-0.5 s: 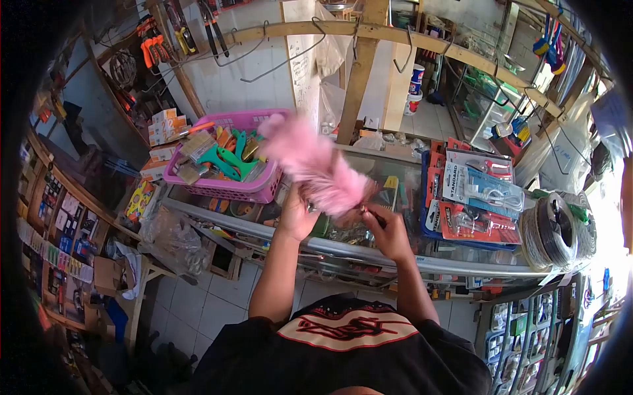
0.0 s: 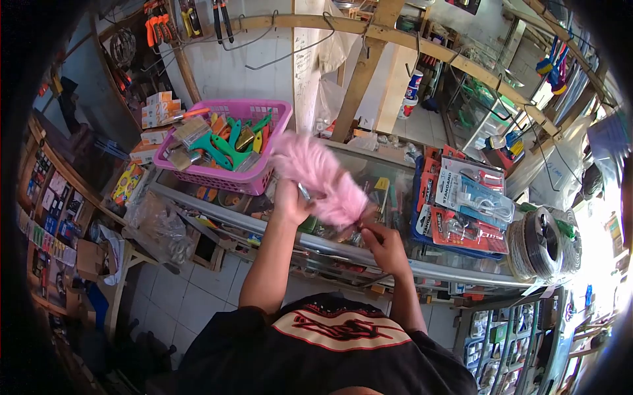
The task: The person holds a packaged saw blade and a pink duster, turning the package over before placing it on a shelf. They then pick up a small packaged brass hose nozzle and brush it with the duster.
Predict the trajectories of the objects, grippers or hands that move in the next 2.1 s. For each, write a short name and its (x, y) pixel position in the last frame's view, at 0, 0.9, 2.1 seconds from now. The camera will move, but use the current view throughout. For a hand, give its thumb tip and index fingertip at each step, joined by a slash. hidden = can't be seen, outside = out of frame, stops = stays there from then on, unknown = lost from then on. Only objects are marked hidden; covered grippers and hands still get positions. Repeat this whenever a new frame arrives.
pink feather duster: (321, 181) (301, 184) (335, 176)
left hand: (290, 156)/(312, 154) (291, 175)/(320, 158) (299, 159)/(320, 158)

